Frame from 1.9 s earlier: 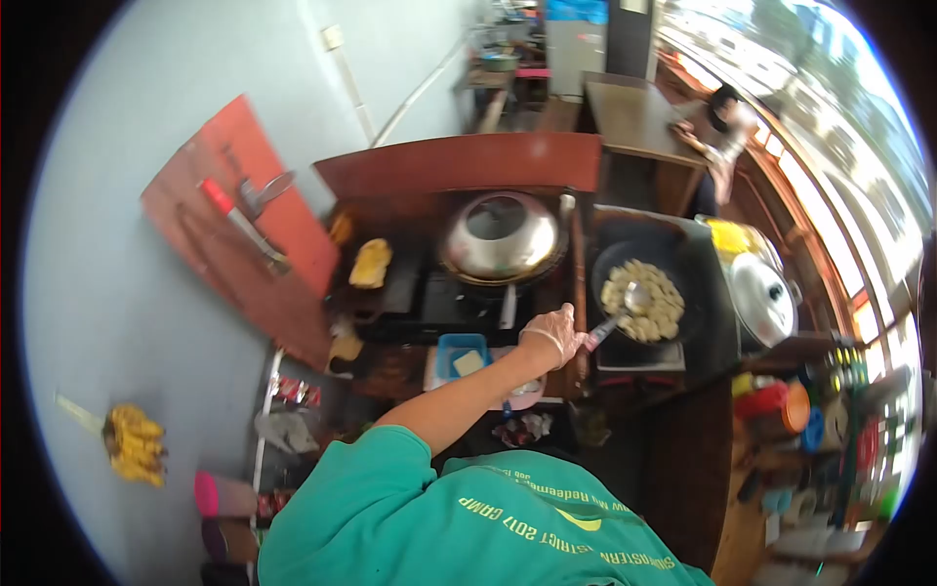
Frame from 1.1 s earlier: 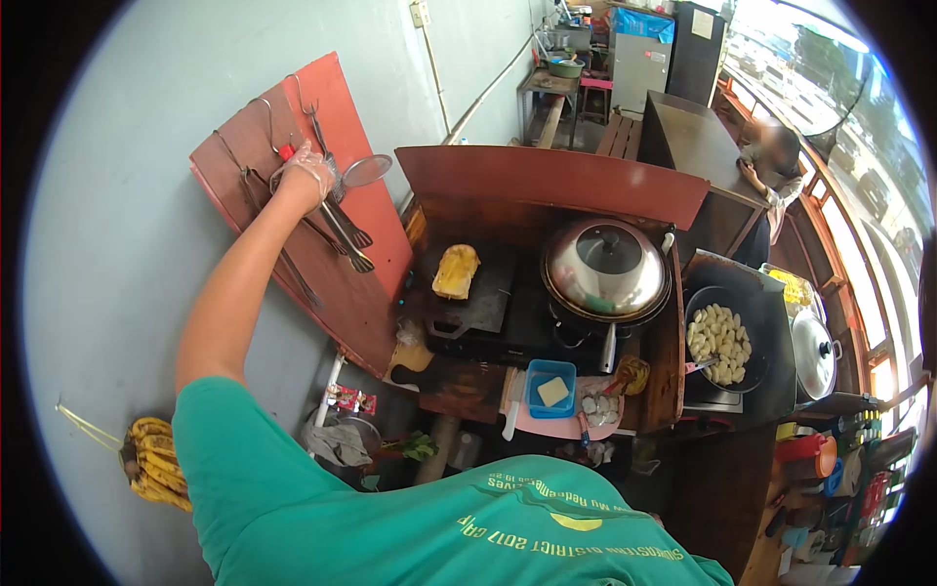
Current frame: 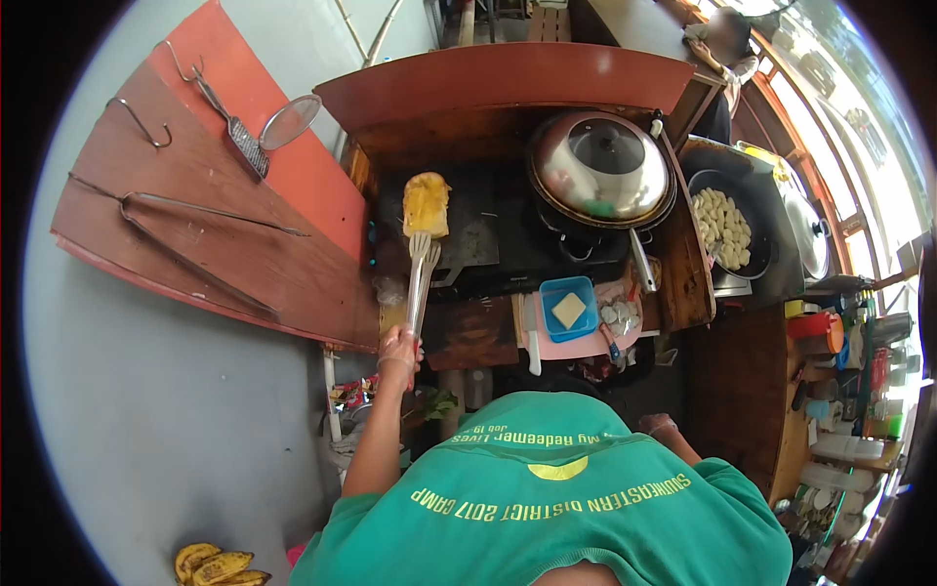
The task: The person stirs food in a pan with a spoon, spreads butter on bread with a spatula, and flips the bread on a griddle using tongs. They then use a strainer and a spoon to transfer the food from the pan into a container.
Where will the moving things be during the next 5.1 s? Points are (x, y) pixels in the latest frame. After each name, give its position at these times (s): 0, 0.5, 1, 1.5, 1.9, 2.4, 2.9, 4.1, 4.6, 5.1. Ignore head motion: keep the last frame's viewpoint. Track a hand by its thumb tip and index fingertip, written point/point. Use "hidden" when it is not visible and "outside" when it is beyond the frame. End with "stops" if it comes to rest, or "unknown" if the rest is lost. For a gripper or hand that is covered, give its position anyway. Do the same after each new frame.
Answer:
red-handled metal tongs: (417, 296) (423, 269) (405, 226) (390, 226) (391, 277) (395, 283) (388, 241) (396, 213) (415, 216) (407, 283)
toasted bread sandwich: (426, 205) (426, 204) (406, 189) (420, 202) (425, 211) stops
left hand: (408, 324)/(413, 331) (426, 287)/(429, 292) (407, 250)/(398, 252) (379, 252)/(371, 235) (365, 310)/(355, 289) (365, 317)/(357, 300) (380, 278)/(381, 278) (405, 234)/(405, 223) (415, 241)/(412, 230) (407, 307)/(408, 306)
right hand: (644, 430)/(648, 428) (633, 425)/(634, 427) (639, 457)/(640, 454) (643, 439)/(645, 437) (648, 427)/(649, 428) (661, 431)/(661, 429) (653, 444)/(655, 439) (644, 431)/(645, 428) (646, 436)/(649, 434) (663, 427)/(664, 426)

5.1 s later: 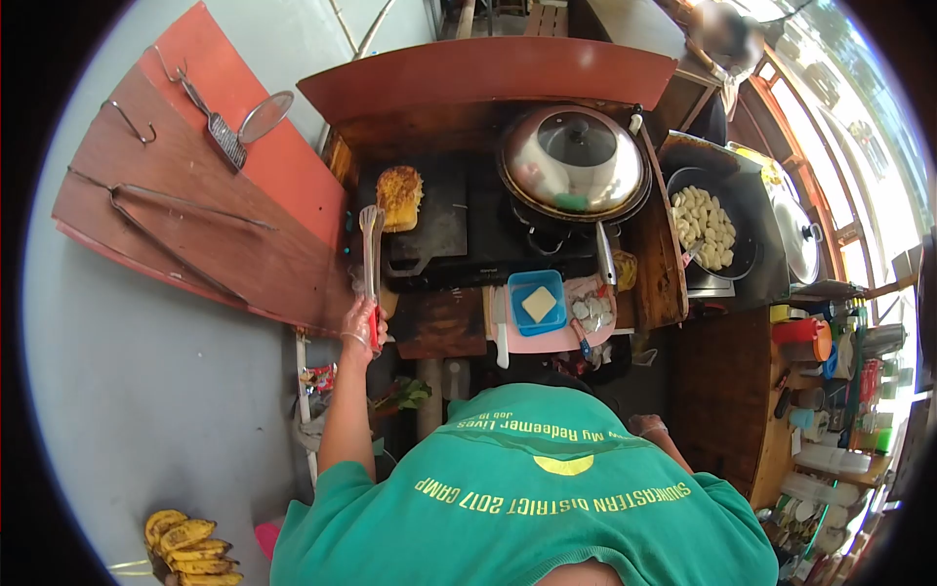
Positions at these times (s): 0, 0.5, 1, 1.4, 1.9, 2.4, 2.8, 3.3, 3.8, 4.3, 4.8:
red-handled metal tongs: (372, 271) (374, 238) (377, 244) (387, 282) (391, 301) (384, 253) (396, 254) (395, 283) (387, 233) (364, 289) (374, 279)
toasted bread sandwich: (398, 198) (398, 198) (398, 198) (398, 198) (394, 198) (393, 197) (416, 201) (413, 229) (402, 192) stops
left hand: (372, 294)/(373, 294) (368, 289)/(361, 255) (377, 302)/(365, 268) (386, 334)/(376, 308) (386, 327)/(399, 324) (387, 272)/(393, 273) (393, 278)/(397, 280) (391, 313)/(395, 316) (385, 256)/(393, 258) (362, 314)/(368, 318) (374, 303)/(380, 305)
right hand: (635, 428)/(636, 427) (642, 406)/(641, 407) (647, 415)/(646, 411) (632, 404)/(630, 400) (623, 423)/(624, 422) (605, 433)/(607, 430) (606, 437)/(604, 434) (603, 426)/(602, 422) (608, 432)/(608, 430) (609, 427)/(609, 421) (612, 422)/(612, 416)

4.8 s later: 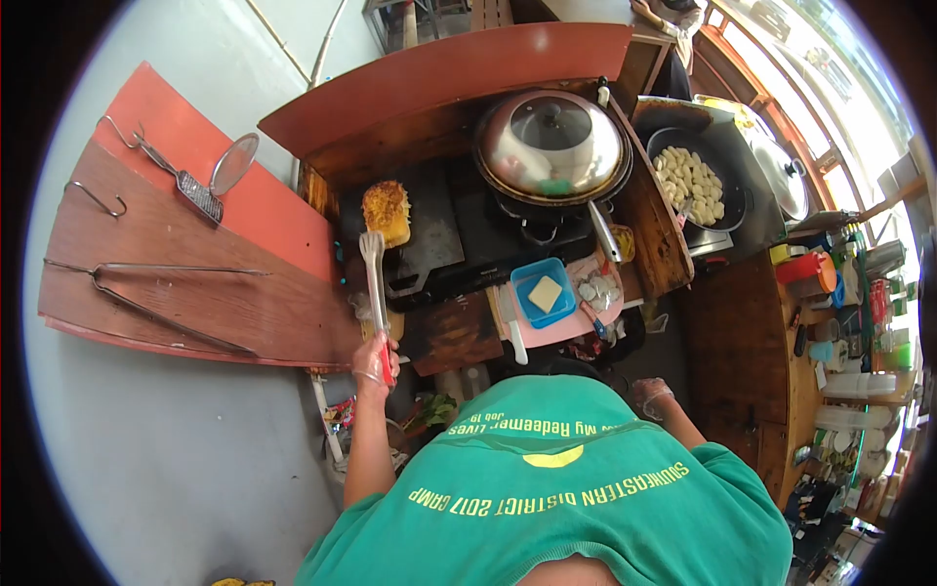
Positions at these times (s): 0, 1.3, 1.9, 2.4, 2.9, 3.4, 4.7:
red-handled metal tongs: (378, 305) (396, 302) (402, 300) (408, 299) stops
left hand: (382, 328)/(388, 329) (402, 327)/(410, 329) (410, 326)/(419, 324) (419, 325)/(425, 322) (420, 324)/(428, 321) (421, 323)/(429, 320) (413, 317)/(423, 330)
right hand: (639, 395)/(637, 388) (663, 397)/(662, 395) (666, 386)/(662, 386) (648, 382)/(646, 378) (627, 386)/(633, 383) (620, 381)/(622, 378) (625, 396)/(629, 385)

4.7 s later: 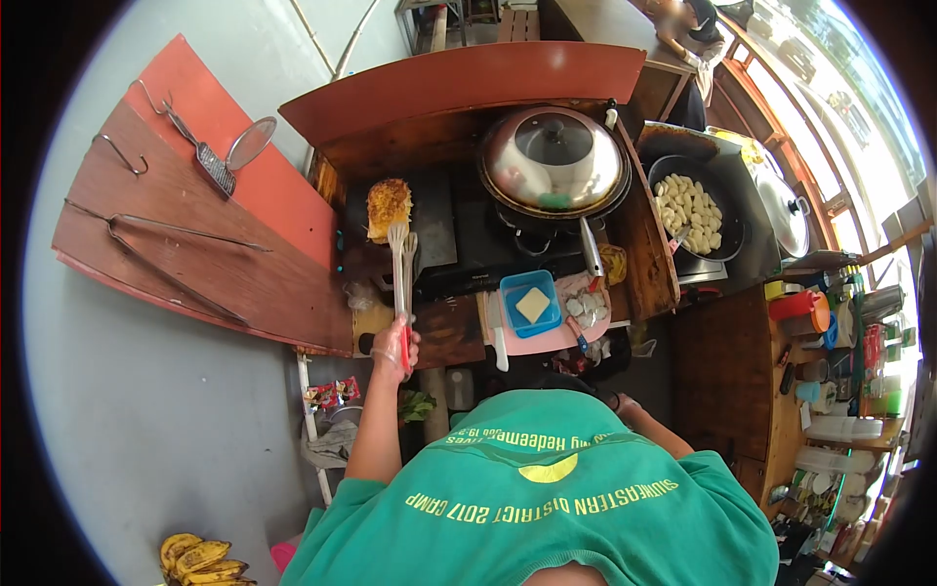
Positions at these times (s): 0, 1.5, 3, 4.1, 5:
red-handled metal tongs: (403, 293) (359, 248) (368, 234) (377, 236) (352, 258)
left hand: (400, 309)/(408, 323) (342, 289)/(334, 267) (368, 264)/(367, 261) (373, 263)/(375, 266) (350, 295)/(341, 290)
right hand: (602, 415)/(608, 405) (622, 424)/(623, 418) (615, 429)/(616, 426) stops

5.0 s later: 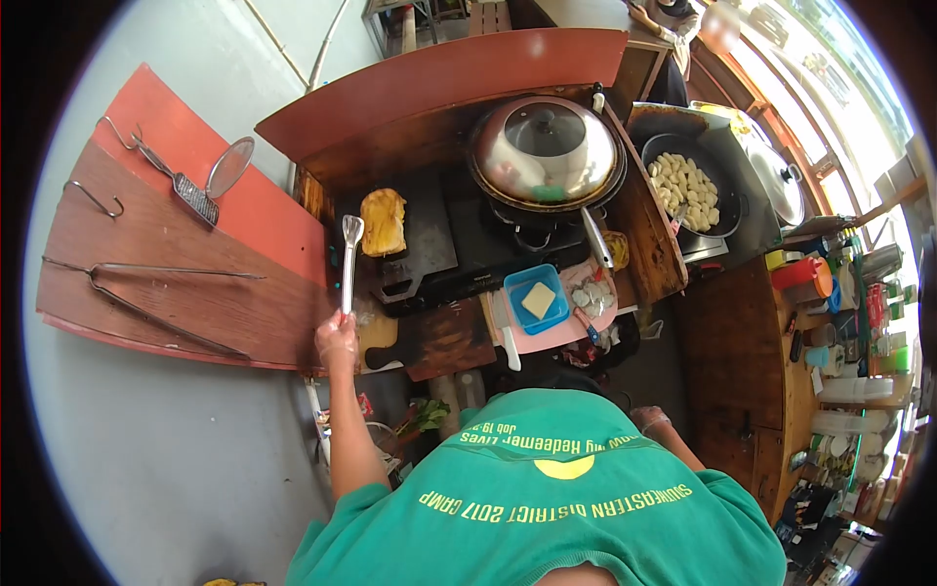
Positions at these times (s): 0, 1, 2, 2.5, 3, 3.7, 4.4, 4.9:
red-handled metal tongs: (348, 274) (381, 280) (348, 262) (369, 305) (345, 281) (337, 254) (231, 167) (230, 192)
left hand: (351, 312)/(342, 309) (385, 303)/(390, 308) (322, 307)/(322, 281) (341, 354)/(338, 336) (322, 321)/(319, 307) (363, 311)/(361, 301) (144, 173)/(149, 154) (155, 166)/(165, 150)
right hand: (635, 421)/(636, 417) (642, 416)/(643, 413) (666, 415)/(661, 411) (645, 384)/(644, 382) (660, 406)/(657, 405) (652, 411)/(650, 409) (637, 395)/(637, 389) (636, 397)/(634, 392)

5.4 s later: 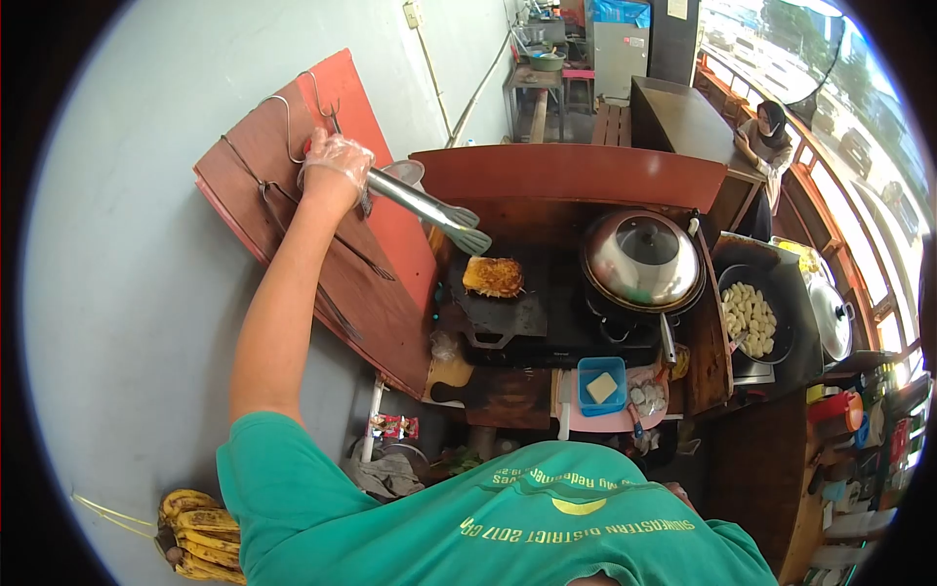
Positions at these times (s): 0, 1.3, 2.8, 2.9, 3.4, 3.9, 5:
red-handled metal tongs: (403, 196) (364, 228) stops
metal spoon with pink handle: (736, 341) (736, 341) (736, 341) (736, 341) (742, 340) (736, 316) (747, 313)
domed steel wok lid: (643, 258) (662, 260) (654, 265) stops
large long-handled mesh strainer: hidden hidden (805, 315) (809, 322) (817, 314) (818, 315) (869, 351)
left hand: (359, 158)/(359, 164) (664, 238)/(656, 222) (670, 234)/(660, 224) (673, 234)/(661, 224) (760, 363)/(751, 343) (765, 310)/(756, 312) (771, 337)/(773, 327)
right hand: (659, 492)/(657, 488) (675, 427)/(663, 425) (796, 383)/(790, 388) (799, 387)/(794, 392) (806, 397)/(811, 387) (817, 378)/(816, 378) (869, 435)/(867, 440)

